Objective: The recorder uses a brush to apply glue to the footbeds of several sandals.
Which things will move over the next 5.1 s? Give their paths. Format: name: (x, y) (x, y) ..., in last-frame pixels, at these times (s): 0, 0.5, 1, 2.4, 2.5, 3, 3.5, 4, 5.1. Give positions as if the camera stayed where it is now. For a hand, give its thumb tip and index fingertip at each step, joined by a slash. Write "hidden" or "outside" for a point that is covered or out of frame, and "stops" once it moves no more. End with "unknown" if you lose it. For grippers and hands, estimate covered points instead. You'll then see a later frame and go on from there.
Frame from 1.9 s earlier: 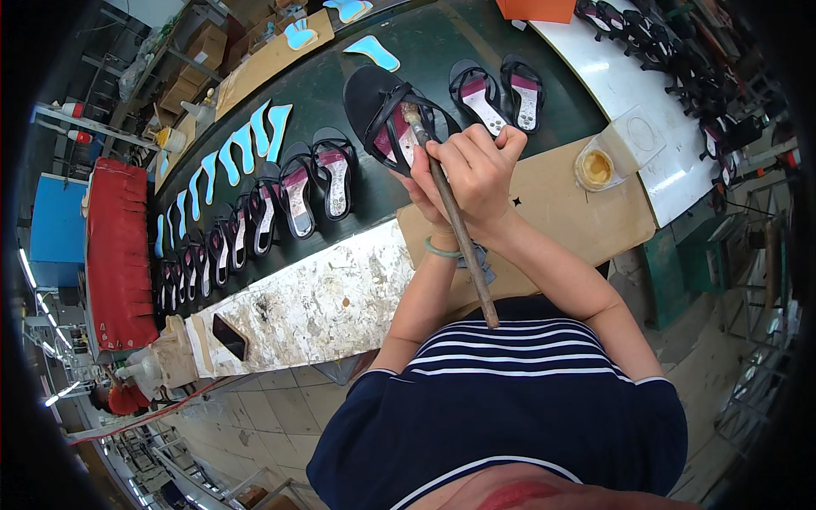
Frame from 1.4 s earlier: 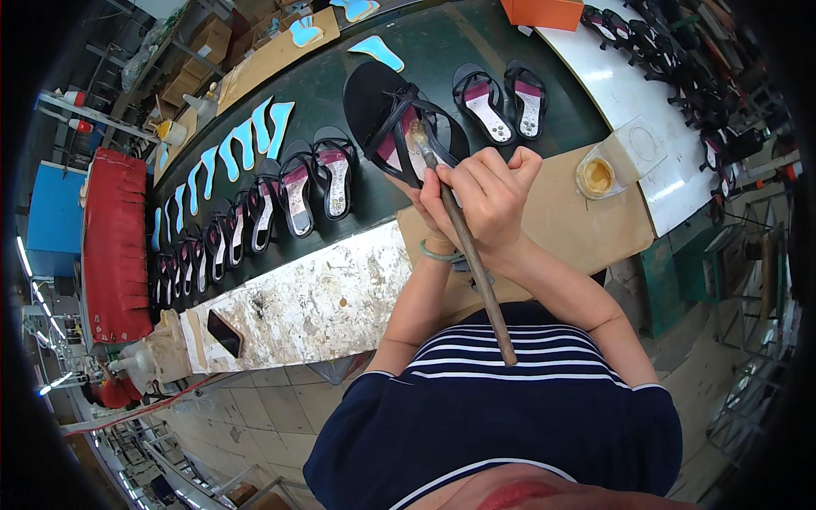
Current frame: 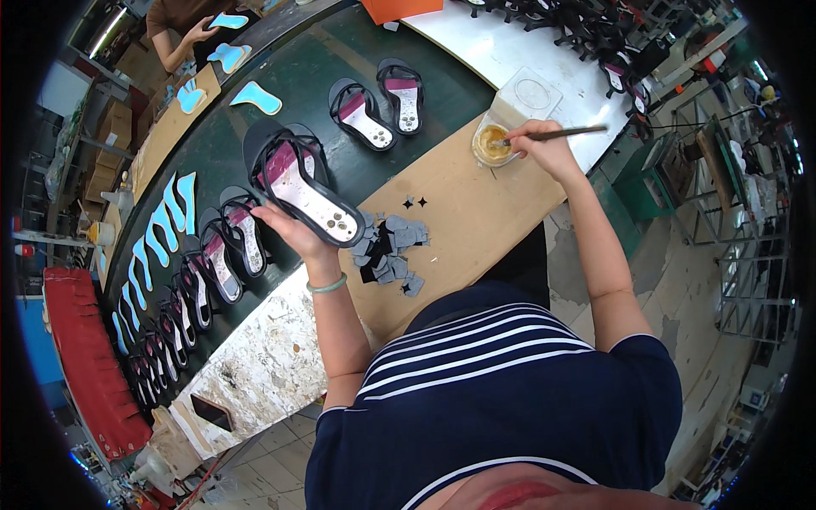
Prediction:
long-handled glue brush: (549, 135) (591, 153) (473, 158) (413, 136) (415, 144) (424, 193) (394, 155) (352, 156) (372, 136)
black strappy sandal with pink-white footbed: (301, 187) (290, 192) (340, 174) (327, 185) (322, 184) (309, 181) (324, 180) (344, 203) (369, 214)
left hand: (256, 208)/(282, 169) (243, 216)/(259, 178) (280, 186)/(327, 156) (262, 196)/(306, 152) (259, 195)/(302, 151) (247, 196)/(289, 151) (256, 181)/(313, 144) (282, 156)/(349, 142) (312, 168)/(377, 172)
right hand: (520, 137)/(514, 135) (545, 142)/(541, 145) (439, 164)/(423, 155) (368, 163)/(358, 161) (369, 171)/(359, 169) (380, 221)/(370, 217) (374, 220)/(364, 216) (365, 216)/(345, 227) (388, 186)/(364, 197)

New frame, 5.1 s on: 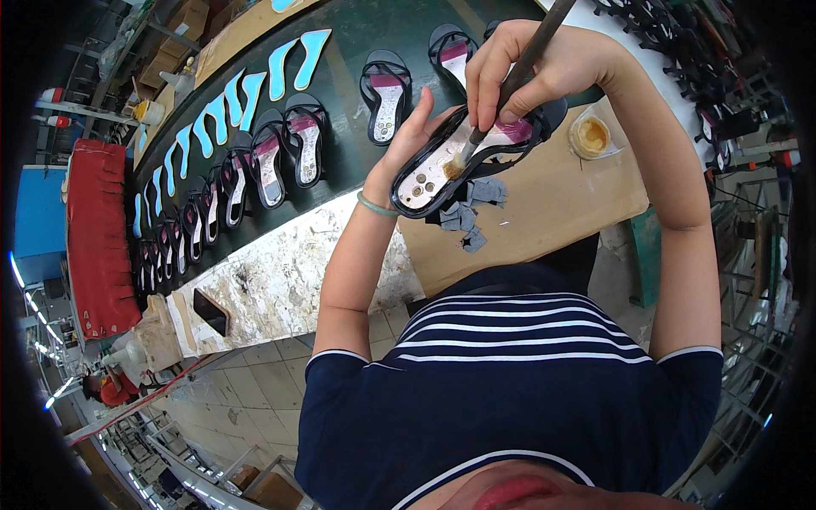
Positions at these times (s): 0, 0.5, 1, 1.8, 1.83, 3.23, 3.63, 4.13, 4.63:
long-handled glue brush: (516, 74) (537, 73) (552, 79) (613, 120) (615, 123) (663, 182) (600, 133) (500, 150) (480, 146)
black strappy sandal with pink-white footbed: (465, 153) (460, 153) (444, 155) (335, 108) (338, 108) hidden (331, 109) stops
black strappy sandal with speckled footbed: (385, 97) (385, 97) (385, 97) (385, 97) (385, 97) (343, 106) (414, 102) (426, 103) hidden
left hand: (420, 88)/(482, 116) (416, 92)/(477, 116) (399, 100)/(458, 115) (308, 105)/(334, 101) (312, 102)/(337, 100) (283, 125)/(334, 82) (373, 99)/(410, 80) (395, 99)/(435, 79) unknown
right hand: (514, 128)/(488, 128) (528, 119)/(503, 117) (511, 115)/(496, 113) (623, 111)/(604, 107) (619, 115)/(601, 111) (639, 162)/(630, 161) (602, 132)/(578, 117) (467, 126)/(463, 108) (454, 114)/(452, 98)

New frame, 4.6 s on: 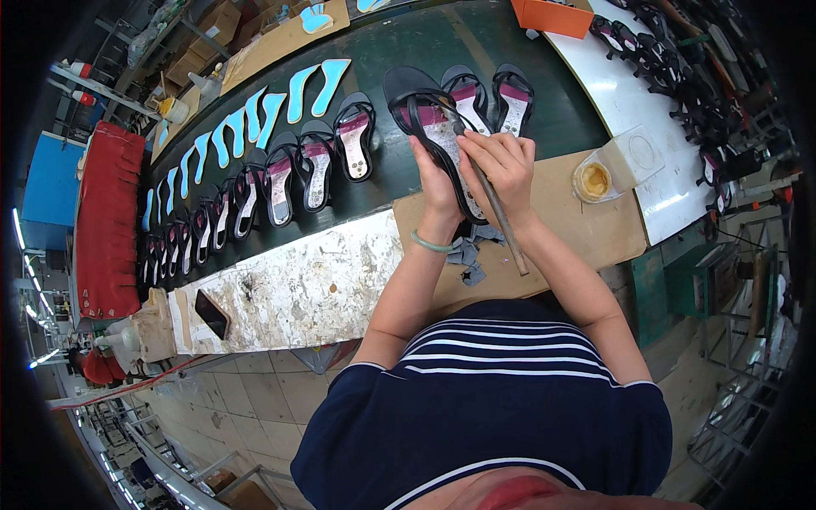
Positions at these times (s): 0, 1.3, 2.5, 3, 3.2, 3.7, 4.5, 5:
long-handled glue brush: (486, 186) (489, 182) (497, 180) (483, 183) (476, 182) (464, 200) (469, 221) (516, 230)
black strappy sandal with speckled footbed: hidden (444, 142) (439, 141) (430, 139) (427, 138) (411, 134) (398, 140) (409, 145)
right hand: (465, 155)/(464, 139) (454, 153)/(451, 136) (465, 153)/(463, 137) (459, 154)/(462, 138) (459, 155)/(461, 137) (446, 164)/(453, 150) (445, 175)/(453, 168) (478, 199)/(485, 192)

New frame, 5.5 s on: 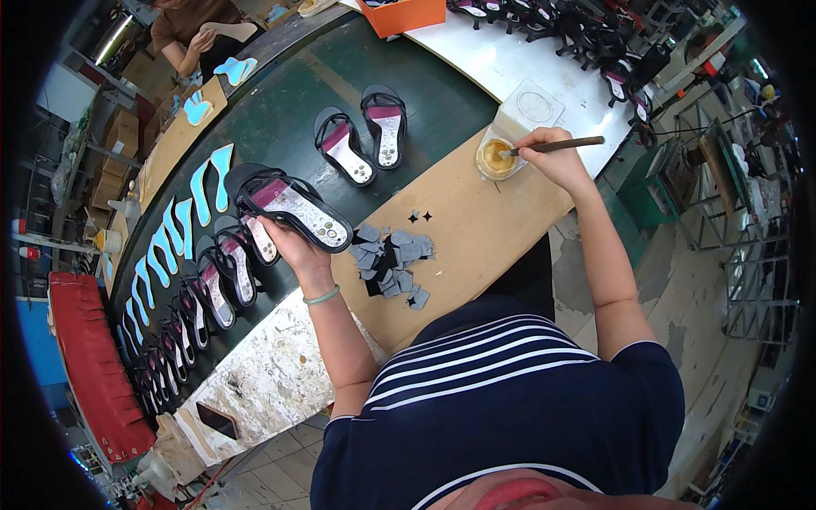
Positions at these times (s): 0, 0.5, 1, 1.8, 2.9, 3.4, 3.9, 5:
long-handled glue brush: (552, 147) (564, 154) (495, 182) (437, 147) (434, 231) (435, 195) (420, 189) (457, 200)
black strappy sandal with speckled footbed: (291, 208) (291, 213) (335, 194) (349, 204) (301, 194) (331, 184) (383, 218) (410, 252)
left hand: (257, 218)/(272, 188) (260, 217)/(278, 189) (292, 201)/(326, 171) (303, 208)/(343, 178) (261, 203)/(288, 168) (283, 166)/(328, 143) (375, 164)/(406, 168) (409, 203)/(432, 211)
right hand: (524, 151)/(520, 148) (551, 151)/(543, 152) (500, 182)/(482, 174) (390, 169)/(383, 164) (395, 241)/(386, 233) (403, 229)/(392, 225) (402, 234)/(385, 229) (432, 247)/(420, 242)

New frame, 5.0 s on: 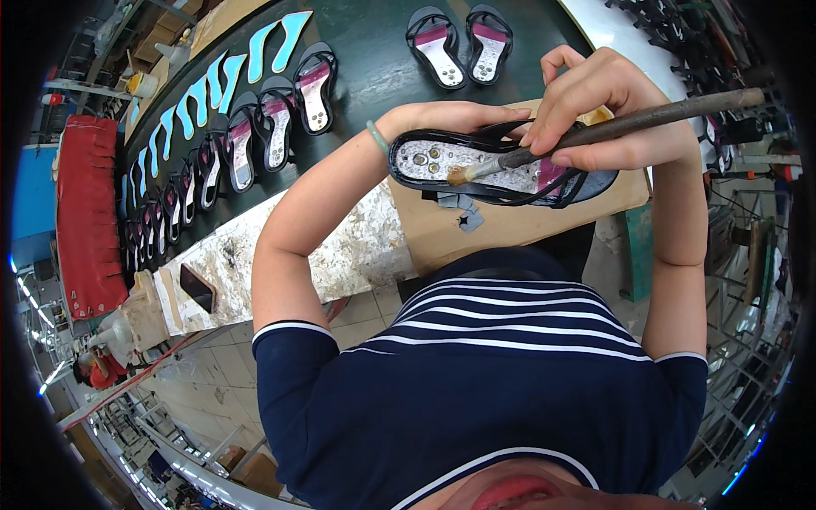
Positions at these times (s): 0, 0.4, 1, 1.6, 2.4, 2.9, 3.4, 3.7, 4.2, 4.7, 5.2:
long-handled glue brush: (609, 129) (620, 142) (631, 136) (581, 137) (499, 115) (504, 120) (447, 76) (494, 83) (686, 139) (652, 136) (665, 138)
black strappy sandal with speckled footbed: (495, 167) (487, 166) (484, 165) (476, 121) (356, 99) (347, 101) (389, 82) (389, 92) (351, 73) stops
black strappy sandal with white footbed: (436, 48) (436, 48) (436, 48) (436, 48) (436, 48) (436, 48) (436, 48) (436, 48) (436, 48) (409, 46) (417, 53)
small gray heel pad: hidden hidden hidden hidden hidden (498, 172) (419, 140) (413, 130) (384, 117) (355, 104) (355, 104)
left hand: (518, 117)/(532, 137) (517, 111)/(529, 142) (512, 118)/(517, 151) (471, 77)/(495, 98) (323, 89)/(352, 76) (312, 98)/(345, 80) (347, 80)/(395, 57) (351, 88)/(392, 70) (405, 48)/(385, 38) (391, 38)/(408, 42) (366, 60)/(422, 51)
right hand: (562, 161)/(552, 150) (584, 174)/(573, 162) (586, 172)/(580, 163) (526, 141)/(527, 134) (499, 136)/(506, 134) (503, 162)/(504, 156) (426, 123)/(432, 123) (450, 103)/(464, 85) (706, 122)/(666, 113) (625, 118)/(622, 119) (640, 120)/(632, 116)

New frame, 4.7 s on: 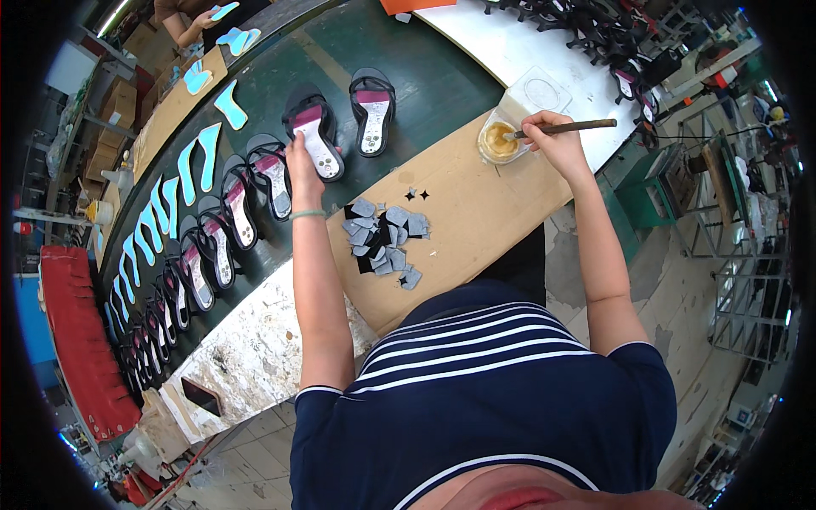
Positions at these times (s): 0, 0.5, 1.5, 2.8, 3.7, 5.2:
long-handled glue brush: (558, 129) (572, 125) (558, 157) (395, 166) (363, 155) (363, 157)
black strappy sandal with white footbed: (314, 133) (314, 144) (318, 155) (301, 177) (310, 169) (306, 172)
left hand: (295, 132)/(312, 129) (274, 166)/(317, 142) (287, 171)/(316, 148) (265, 193)/(294, 162) (275, 184)/(301, 147) (273, 188)/(298, 152)
right hand: (526, 125)/(524, 127) (542, 119)/(534, 118) (569, 147)/(554, 143) (355, 168)/(346, 163) (326, 145)/(323, 135) (325, 150)/(322, 141)

